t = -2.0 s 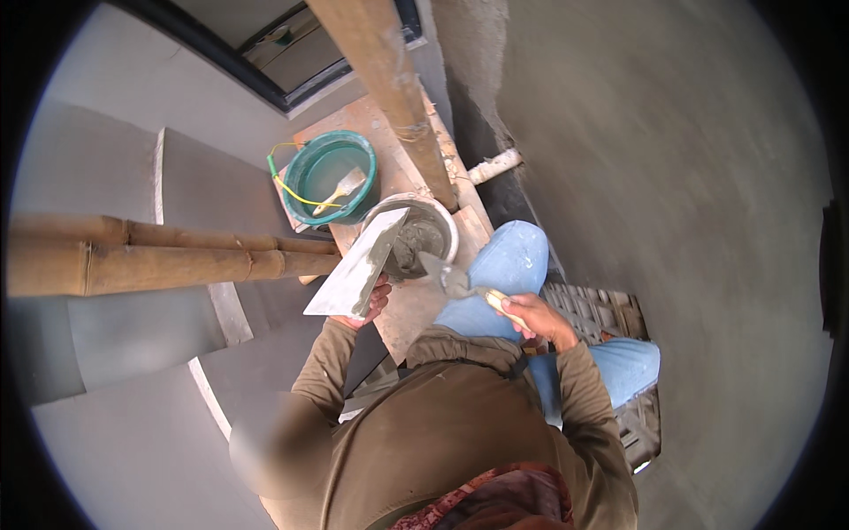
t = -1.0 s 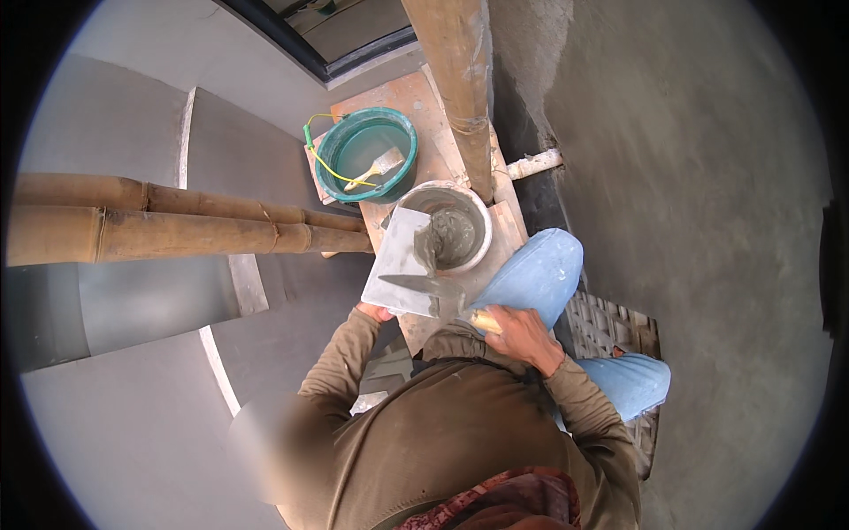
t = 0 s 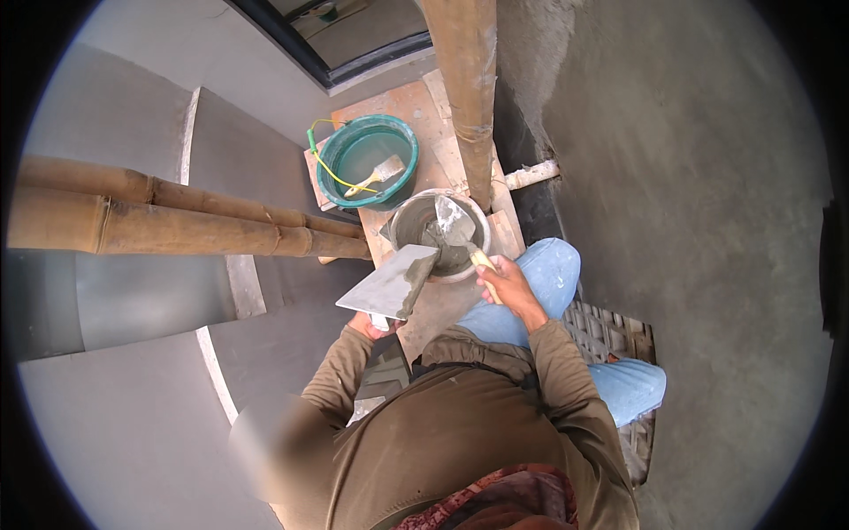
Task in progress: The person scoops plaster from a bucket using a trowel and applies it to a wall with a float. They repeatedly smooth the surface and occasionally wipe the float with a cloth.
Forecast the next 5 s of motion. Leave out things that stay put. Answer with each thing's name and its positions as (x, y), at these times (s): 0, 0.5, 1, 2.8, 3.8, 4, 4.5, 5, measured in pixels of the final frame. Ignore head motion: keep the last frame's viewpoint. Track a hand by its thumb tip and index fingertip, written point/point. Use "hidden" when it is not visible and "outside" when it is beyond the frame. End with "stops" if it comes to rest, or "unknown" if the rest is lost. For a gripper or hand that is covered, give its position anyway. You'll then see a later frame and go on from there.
white rectangular plastering float: (393, 284) (402, 277) (398, 261) (382, 277) (393, 269) (393, 269) (393, 261) (397, 254)
pointed trowel with wooden handle: (471, 246) (483, 271) (494, 311) (464, 262) (503, 244) (497, 251) (494, 256) (473, 276)
left hand: (385, 282)/(403, 285) (396, 264)/(419, 265) (395, 258)/(416, 261) (372, 272)/(395, 272) (374, 262)/(403, 261) (374, 259)/(403, 258) (376, 252)/(402, 247) (378, 246)/(399, 237)
right hand: (480, 267)/(480, 268) (507, 282)/(491, 290) (520, 322)/(513, 332) (478, 291)/(480, 268) (525, 282)/(525, 258) (523, 286)/(521, 259) (516, 291)/(514, 265) (504, 309)/(496, 279)

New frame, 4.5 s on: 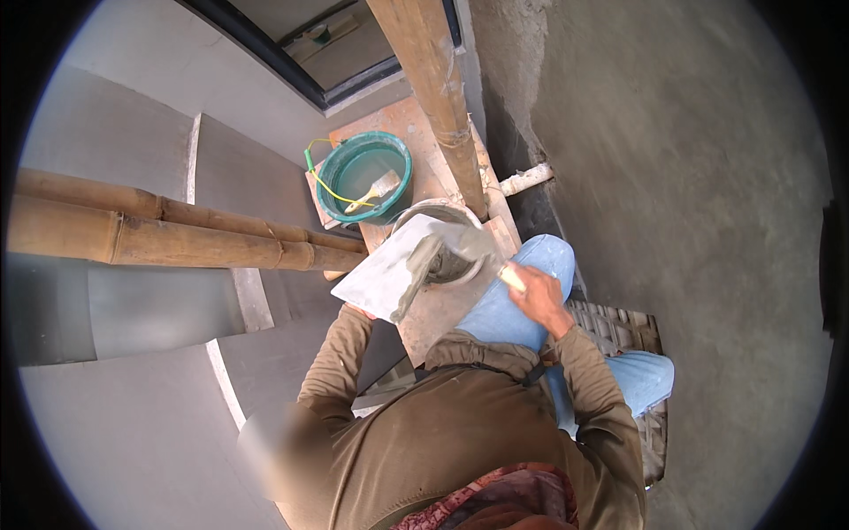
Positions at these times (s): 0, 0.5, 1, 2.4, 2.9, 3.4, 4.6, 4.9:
white rectangular plastering float: (391, 270) (395, 264) (390, 261) (377, 248) (354, 253) (381, 250) (372, 259) (375, 259)
pointed trowel with wooden handle: (488, 258) (469, 279) (491, 247) (473, 253) (508, 252) (494, 250) (452, 265) (438, 272)
left hand: (374, 262)/(399, 256) (376, 257)/(396, 248) (382, 252)/(407, 248) (407, 260)/(418, 267) (382, 254)/(394, 263) (389, 250)/(398, 245) (407, 257)/(420, 261) (410, 260)/(421, 262)
right hand: (513, 292)/(509, 266) (501, 309)/(492, 281) (509, 286)/(508, 259) (504, 274)/(504, 250) (530, 278)/(534, 261) (506, 295)/(512, 266) (475, 309)/(475, 277) (467, 315)/(465, 281)

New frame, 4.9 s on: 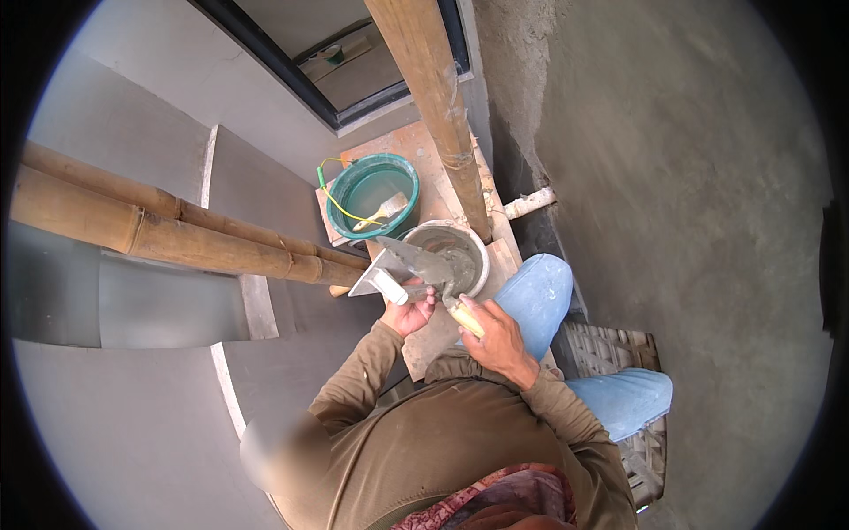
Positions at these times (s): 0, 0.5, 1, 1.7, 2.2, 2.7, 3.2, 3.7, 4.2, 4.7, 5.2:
white rectangular plastering float: (382, 274) (410, 284) (403, 287) (382, 288) (372, 312) (367, 319) (372, 322) (376, 319) (379, 315) stops
pointed trowel with wooden handle: (442, 288) (489, 276) (484, 309) (479, 282) (453, 261) (452, 273) (452, 275) (452, 271) (455, 272) (450, 275) (472, 279)
left hand: (415, 277)/(426, 280) (416, 277)/(431, 283) (402, 278)/(420, 288) (367, 273)/(392, 273) (364, 295)/(385, 293) (357, 306)/(377, 302) (361, 306)/(381, 302) (363, 306)/(384, 301) (366, 301)/(386, 296) (366, 305)/(385, 300) (371, 299)/(390, 293)
right hand: (468, 329)/(467, 296) (503, 311)/(501, 301) (512, 317)/(498, 327) (488, 308)/(490, 289) (462, 264)/(463, 265) (459, 273)/(463, 275) (464, 274)/(465, 273) (464, 275)/(463, 271) (462, 278)/(463, 274) (460, 279)/(461, 276) (488, 277)/(490, 280)

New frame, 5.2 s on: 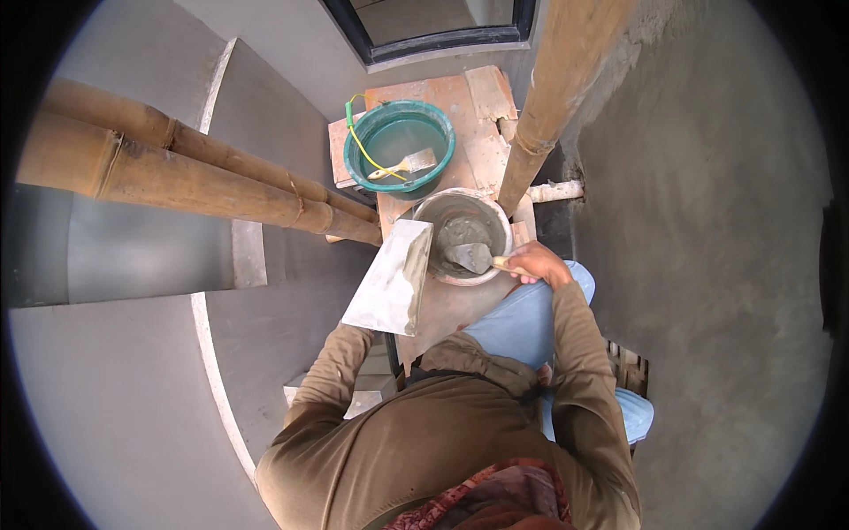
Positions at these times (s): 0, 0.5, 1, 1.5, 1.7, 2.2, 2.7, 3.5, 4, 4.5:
white rectangular plastering float: (391, 278) (423, 253) (419, 240) (407, 256) (396, 250) (435, 264) (490, 272) (574, 186) (571, 165) (586, 154)
pointed trowel with wooden handle: (492, 261) (507, 262) (497, 284) (490, 279) (485, 285) hidden hidden hidden (445, 265) (445, 265)
left hand: (381, 263)/(402, 260) (407, 248)/(427, 243) (409, 238)/(427, 227) (411, 246)/(428, 254) (394, 246)/(415, 253) (415, 260)/(431, 267) (488, 251)/(501, 262) (566, 180)/(577, 186) (560, 154)/(565, 167) (578, 137)/(579, 153)
right hand: (509, 264)/(510, 267) (518, 303)/(527, 278) (516, 329)/(522, 309) (529, 306)/(510, 297) (527, 305)/(508, 306) (470, 267)/(457, 269) (689, 329)/(698, 314) unknown

